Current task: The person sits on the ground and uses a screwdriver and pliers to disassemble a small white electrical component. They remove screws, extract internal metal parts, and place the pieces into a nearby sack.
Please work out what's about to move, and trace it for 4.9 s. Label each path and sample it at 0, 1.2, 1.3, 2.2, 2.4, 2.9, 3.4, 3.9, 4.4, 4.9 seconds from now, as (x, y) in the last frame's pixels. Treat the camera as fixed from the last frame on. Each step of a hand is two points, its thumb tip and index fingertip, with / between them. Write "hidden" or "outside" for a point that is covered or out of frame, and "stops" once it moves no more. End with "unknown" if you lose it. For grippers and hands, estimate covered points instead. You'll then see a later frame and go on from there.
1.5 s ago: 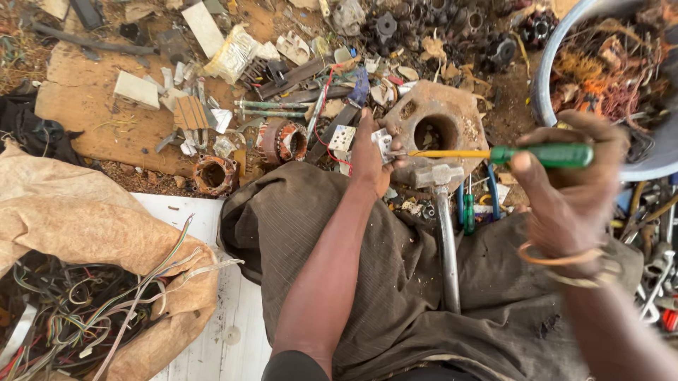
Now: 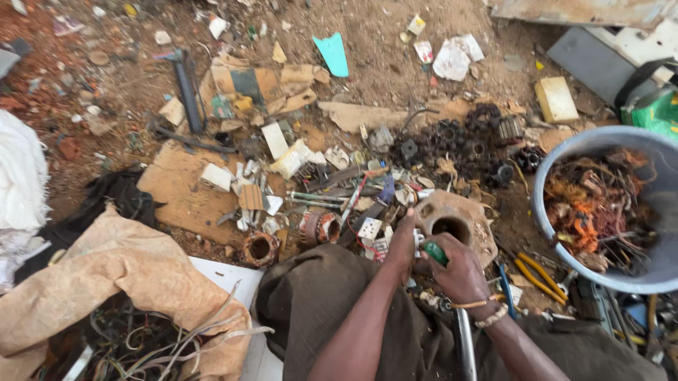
green-handled screwdriver with yellow shaft: (433, 251) (442, 258) (439, 259) (462, 259) (460, 264) (458, 264) (556, 285) (513, 278) (511, 280) (502, 289)
left hand: (407, 212)/(418, 219) (411, 215)/(426, 233) (411, 217)/(425, 236) (402, 213)/(423, 231) (405, 215)/(427, 231) (405, 214)/(430, 233) (415, 214)/(429, 231) (410, 211)/(425, 229) (410, 211)/(425, 230) (411, 215)/(426, 235)
right hand: (423, 255)/(426, 245) (426, 258)/(432, 254) (426, 258)/(431, 251) (444, 249)/(447, 245) (439, 256)/(442, 247) (442, 258)/(444, 250) (582, 289)/(596, 285) (535, 291)/(567, 295) (534, 297)/(562, 294) (526, 304)/(538, 297)

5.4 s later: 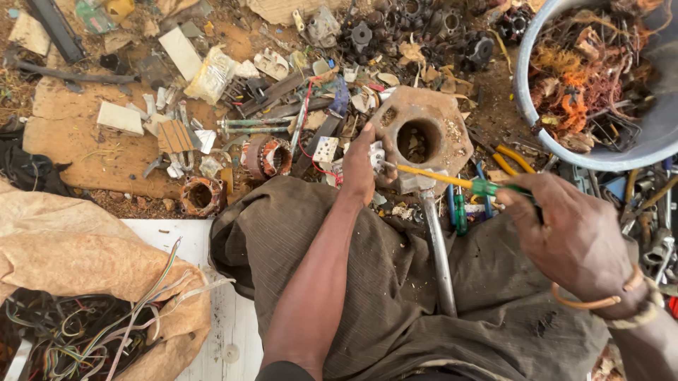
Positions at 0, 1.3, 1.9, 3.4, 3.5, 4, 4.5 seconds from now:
green-handled screwdriver with yellow shaft: (470, 184) (466, 140) (464, 138) (433, 197) (436, 206) (488, 233) (514, 247)
white socket faceplate: (376, 157) (381, 160) (383, 161) (372, 167) (368, 169) (389, 205) (436, 256)
small white ceramic socket block: hidden hidden hidden (410, 184) (415, 185) (456, 216) (484, 237)
left hand: (366, 125)/(387, 145) (362, 120)/(391, 144) (365, 121)/(394, 145) (342, 135)/(377, 151) (335, 139)/(372, 154) (418, 201)/(415, 195) (471, 250)/(469, 231)
right hand: (500, 203)/(514, 190) (424, 151)/(430, 134) (415, 156)/(420, 129) (420, 173)/(404, 160) (424, 178)/(408, 161) (474, 211)/(444, 184) (506, 228)/(468, 196)

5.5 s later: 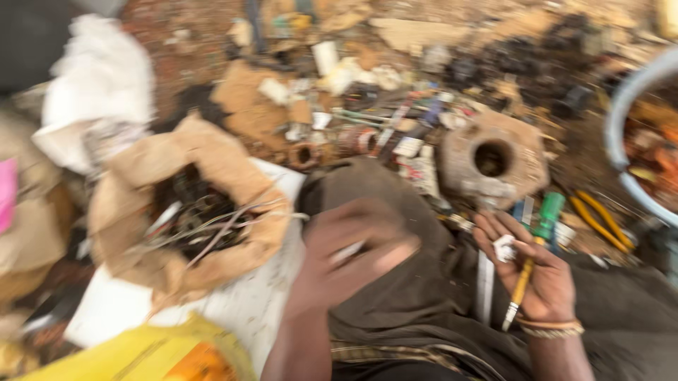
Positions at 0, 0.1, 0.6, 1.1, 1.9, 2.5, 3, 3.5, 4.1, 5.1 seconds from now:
green-handled screwdriver with yellow shaft: (533, 259) (522, 252) (546, 269) (540, 284) (531, 263) (556, 234) (621, 227) (557, 237) (606, 221) (538, 219)
white socket faceplate: (347, 252) (355, 245) (379, 221) (322, 219) hidden hidden hidden hidden hidden hidden
small white ceramic socket block: (505, 248) (495, 244) (514, 252) (512, 261) (509, 238) (529, 212) (588, 200) (518, 207) (477, 190) (508, 214)
left hand: (383, 256)/(389, 251) (184, 356)/(199, 363) (349, 201)/(382, 187) (289, 210)/(309, 190) (508, 247)/(506, 227) (532, 222)/(525, 200) (473, 163)/(474, 157) (529, 215)/(528, 191) (450, 169)/(479, 173) (496, 215)/(499, 211)
right hand: (522, 243)/(496, 212) (510, 240)/(484, 209) (528, 262)/(511, 222) (523, 268)/(507, 240) (525, 241)/(500, 231) (542, 218)/(521, 207) (607, 205)/(591, 202) (545, 220)/(524, 218) (593, 201)/(570, 201) (504, 225)/(517, 206)

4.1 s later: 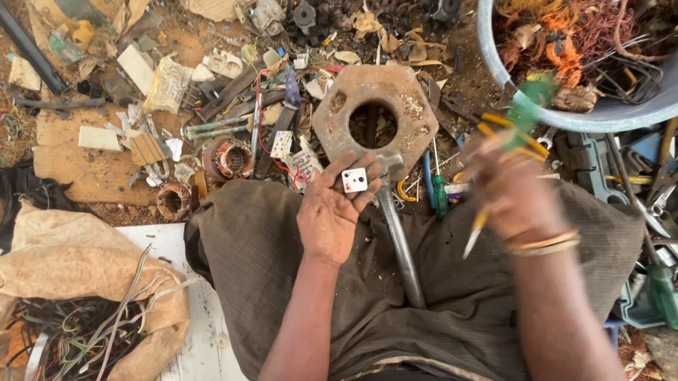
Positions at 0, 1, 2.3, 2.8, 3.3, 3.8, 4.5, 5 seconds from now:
green-handled screwdriver with yellow shaft: (504, 159) (431, 188) (444, 189) (435, 200) (446, 193) (427, 214) (457, 148) (480, 177)
small white ceramic socket block: (355, 180) (401, 191) (411, 208) (410, 213) (409, 193) (401, 189) (391, 188) (383, 183)
left hand: (312, 171)/(353, 155) (388, 197)/(395, 184) (393, 212)/(402, 215) (396, 214)/(399, 217) (410, 209)/(403, 194) (401, 205)/(396, 190) (384, 196)/(382, 180) (373, 190)/(375, 176)
right hand: (485, 141)/(463, 145) (398, 208)/(406, 178) (425, 198)/(415, 191) (422, 200)/(410, 199) (417, 192)/(419, 178) (402, 211)/(414, 191) (454, 163)/(457, 154) (468, 178)/(473, 162)

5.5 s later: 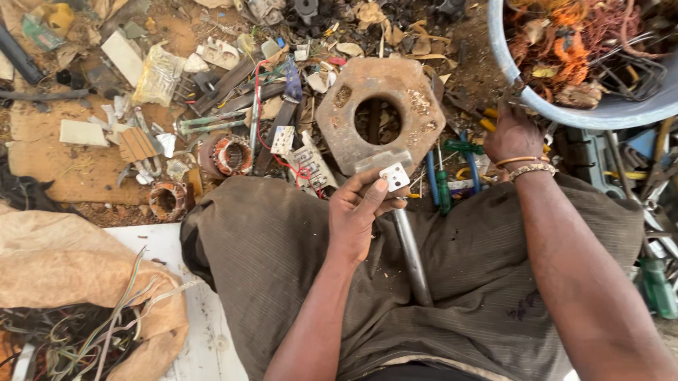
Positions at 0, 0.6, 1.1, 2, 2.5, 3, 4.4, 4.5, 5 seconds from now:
yellow-handled pliers: (487, 119) (490, 129) (431, 170) (432, 183) (459, 170) (467, 169) (477, 160) stops
small white ceramic socket block: (394, 177) (390, 169) (399, 174) (410, 189) (431, 159) (421, 164) hidden hidden hidden
left hand: (382, 183)/(388, 170) (390, 184)/(385, 165) (401, 191)/(388, 172) (393, 197)/(400, 191) (381, 165)/(376, 157) (429, 176)/(413, 160) (380, 277)/(373, 243) (379, 283)/(375, 247) (324, 201)/(319, 149)
right hand: (487, 131)/(505, 89) (486, 147)/(505, 138) (412, 177)/(426, 147) (422, 189)/(423, 164) (443, 160)/(445, 149) (432, 172)/(442, 149) (480, 152)/(499, 119) (472, 155)/(487, 130) (396, 210)/(395, 199)

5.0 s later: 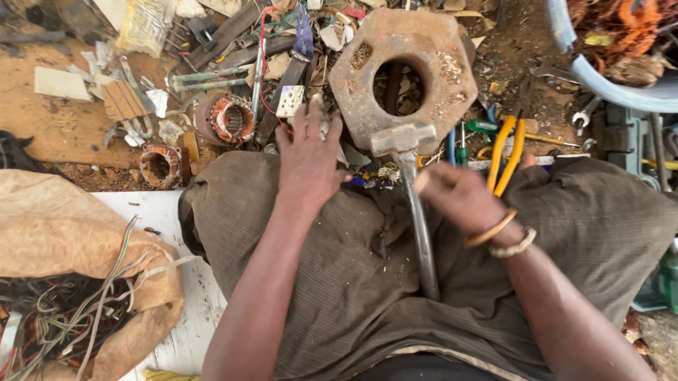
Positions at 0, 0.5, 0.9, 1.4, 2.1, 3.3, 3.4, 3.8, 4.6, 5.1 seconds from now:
metal-handled hammer: (414, 199) (457, 169) (454, 170) (451, 171) (443, 169) (449, 178) stops
white switchboard with socket and red wires: (305, 114) (305, 114) (301, 122) (288, 116) (284, 114) (318, 157) (321, 152) (322, 123) (367, 122) (375, 163)
left hand: (337, 174)/(335, 115) (305, 149)/(318, 107) (332, 170)/(331, 169) (320, 157)/(317, 159) (317, 148)/(309, 154) (340, 153)/(340, 141) (301, 135)/(301, 121) (333, 138)/(300, 103) (342, 120)/(340, 98) (389, 163)/(381, 109)
right hand: (415, 188)/(414, 175) (441, 174)/(445, 157) (436, 173)/(456, 137) (430, 171)/(445, 140) (421, 170)/(433, 143) (580, 115)/(516, 103) (499, 162)/(454, 155) (409, 225)/(391, 213) (397, 202)/(411, 164) (399, 125)/(398, 111)

